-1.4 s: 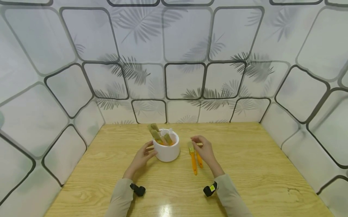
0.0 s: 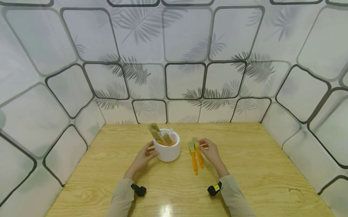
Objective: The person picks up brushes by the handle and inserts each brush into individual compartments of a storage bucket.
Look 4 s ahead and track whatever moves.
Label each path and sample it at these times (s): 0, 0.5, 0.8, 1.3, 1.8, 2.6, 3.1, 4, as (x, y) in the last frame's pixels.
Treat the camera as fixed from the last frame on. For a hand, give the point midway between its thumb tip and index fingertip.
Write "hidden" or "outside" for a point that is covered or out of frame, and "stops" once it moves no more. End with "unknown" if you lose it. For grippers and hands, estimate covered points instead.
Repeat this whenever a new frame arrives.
right hand: (198, 143) (199, 145) (199, 146) (199, 147) (199, 149) (198, 152) (199, 153) (200, 155)

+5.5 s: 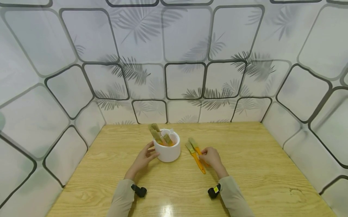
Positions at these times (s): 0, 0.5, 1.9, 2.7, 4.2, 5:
paintbrush with orange handle: (199, 152) (199, 150) (197, 147) (196, 144) (190, 140) (189, 137)
right hand: (201, 155) (200, 153) (198, 150) (197, 148) (192, 141) (192, 139)

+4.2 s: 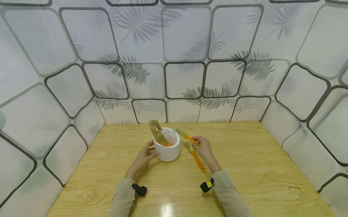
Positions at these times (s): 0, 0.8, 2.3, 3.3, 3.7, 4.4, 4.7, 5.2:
paintbrush with orange handle: (190, 139) (189, 137) (188, 135) (188, 135) (189, 135) (188, 133) (187, 132) (185, 129)
right hand: (192, 140) (192, 139) (191, 138) (190, 138) (190, 138) (189, 136) (187, 135) (186, 133)

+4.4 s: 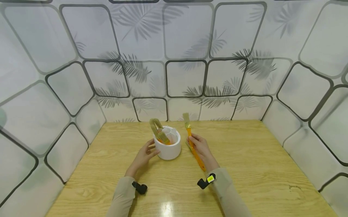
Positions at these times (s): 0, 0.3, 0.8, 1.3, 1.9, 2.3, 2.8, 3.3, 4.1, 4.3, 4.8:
paintbrush with orange handle: (189, 132) (187, 131) (186, 128) (185, 126) (185, 124) (184, 123) (183, 121) (182, 121) (178, 124) (174, 130) (173, 130)
right hand: (190, 135) (188, 134) (186, 132) (185, 130) (184, 128) (183, 127) (182, 126) (181, 126) (178, 129) stops

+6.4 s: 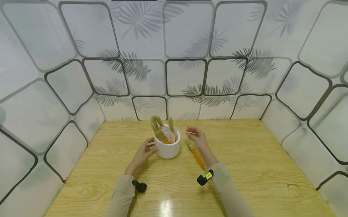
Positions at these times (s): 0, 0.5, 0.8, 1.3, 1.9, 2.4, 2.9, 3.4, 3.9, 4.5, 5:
right hand: (187, 131) (189, 133) (190, 134) (191, 136) (192, 139) (193, 142) (193, 143) (194, 146) (193, 149) stops

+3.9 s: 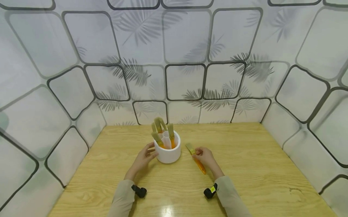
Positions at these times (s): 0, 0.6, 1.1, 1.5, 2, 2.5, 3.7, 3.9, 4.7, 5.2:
paintbrush with orange handle: (196, 159) (196, 158) (196, 158) (196, 158) (197, 157) (197, 156) (198, 150) (197, 149) (197, 145) (196, 143)
right hand: (194, 153) (194, 154) (195, 155) (195, 156) (196, 155) (196, 153) (197, 146) (197, 146) (196, 142) (196, 140)

